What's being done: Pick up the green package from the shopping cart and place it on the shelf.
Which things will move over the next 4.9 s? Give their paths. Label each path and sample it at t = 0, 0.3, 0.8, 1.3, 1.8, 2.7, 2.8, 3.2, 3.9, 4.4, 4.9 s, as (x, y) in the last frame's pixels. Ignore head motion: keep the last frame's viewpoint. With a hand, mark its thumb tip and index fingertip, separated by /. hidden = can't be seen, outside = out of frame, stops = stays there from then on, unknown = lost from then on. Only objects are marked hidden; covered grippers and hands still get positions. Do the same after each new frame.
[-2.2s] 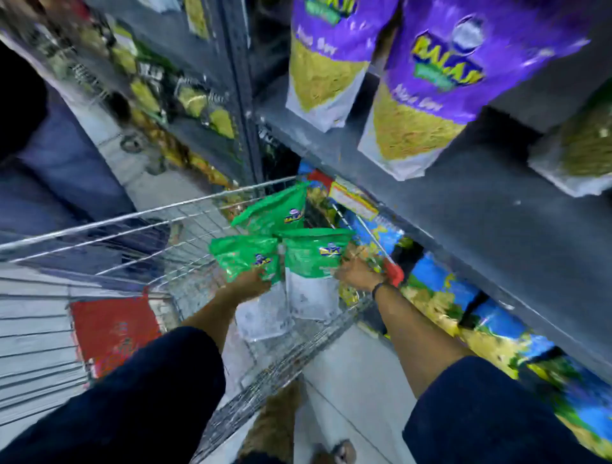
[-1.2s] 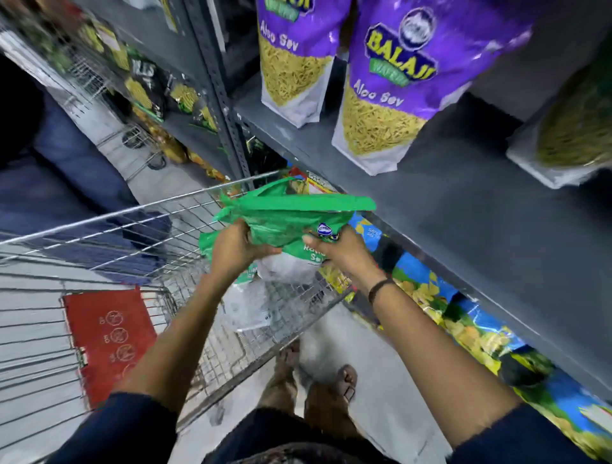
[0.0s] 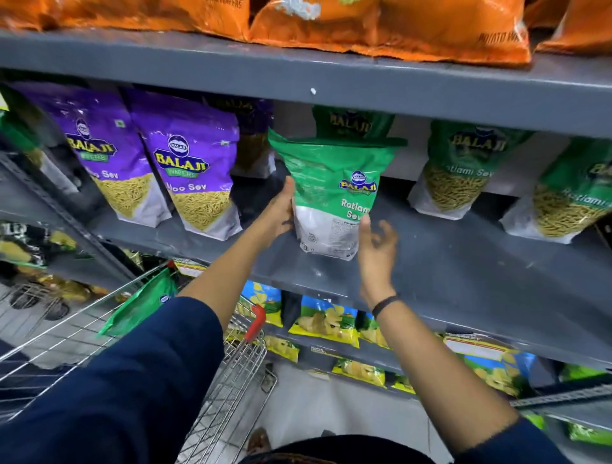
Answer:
green Balaji Ratlami Sev package: (333, 194) (329, 201) (339, 185) (332, 180) (322, 191) stops
green Balaji Ratlami Sev package: (121, 375) (121, 375) (121, 375) (121, 375) (121, 375) (128, 383) (106, 380) (62, 341) (445, 237) (469, 209) (457, 213)
left hand: (298, 179)/(311, 192) (263, 189)/(293, 202) (270, 185)/(277, 193) (297, 200)/(305, 216) (158, 316)/(166, 320) (146, 423)/(135, 402) (129, 426)/(112, 403) (108, 402)/(71, 354) (421, 299)/(391, 235) (463, 258)/(429, 215) (402, 208)/(409, 224)
right hand: (356, 216)/(370, 220) (364, 218)/(355, 222) (374, 231)/(371, 231) (354, 217)/(359, 220) (218, 272)/(220, 269) (149, 409)/(167, 373) (133, 409)/(151, 369) (101, 392)/(137, 318) (435, 292)/(476, 249) (461, 248)/(486, 219) (484, 240)/(486, 236)

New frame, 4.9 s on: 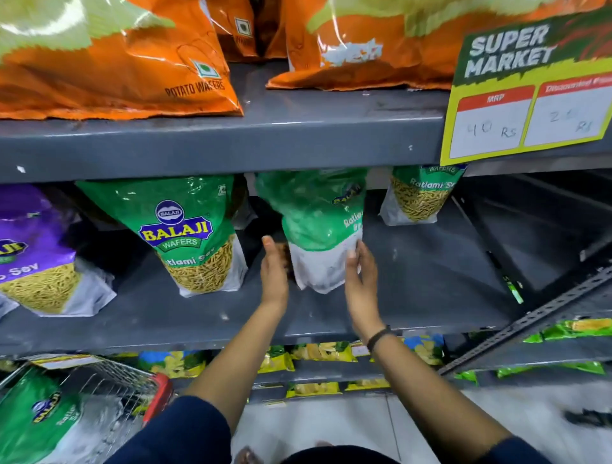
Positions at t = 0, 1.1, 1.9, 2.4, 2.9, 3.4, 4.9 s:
green Balaji Ratlami Sev package: (319, 228) (337, 218) hidden hidden hidden (338, 214) (338, 214)
green Balaji Ratlami Sev package: (50, 419) (50, 419) (50, 419) (40, 423) outside (256, 349) (461, 214)
left hand: (269, 235)/(290, 244) (298, 238)/(300, 238) outside outside outside (240, 355)/(218, 387) (406, 234)/(407, 240)
right hand: (350, 247)/(357, 239) (368, 233)/(356, 240) (49, 405)/(59, 388) (53, 420)/(78, 390) outside/(9, 446) (288, 335)/(299, 307) (481, 258)/(469, 254)

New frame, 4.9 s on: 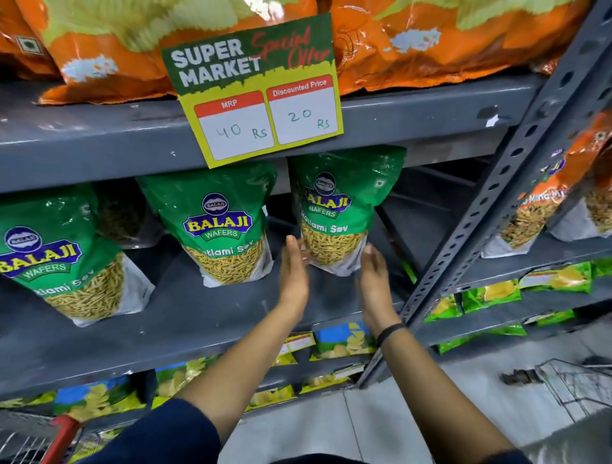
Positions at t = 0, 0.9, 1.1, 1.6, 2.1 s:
green Balaji Ratlami Sev package: (218, 225) (218, 225) (218, 225) (219, 225) (218, 237)
green Balaji Ratlami Sev package: (337, 209) (347, 212) stops
left hand: (289, 233)/(303, 238) (330, 250)/(310, 247) (305, 271)/(299, 267) (191, 254)/(188, 250) (194, 269)/(204, 262)
right hand: (363, 247)/(359, 244) (343, 280)/(365, 241) (344, 286)/(368, 266) (242, 286)/(263, 241) (239, 298)/(264, 254)

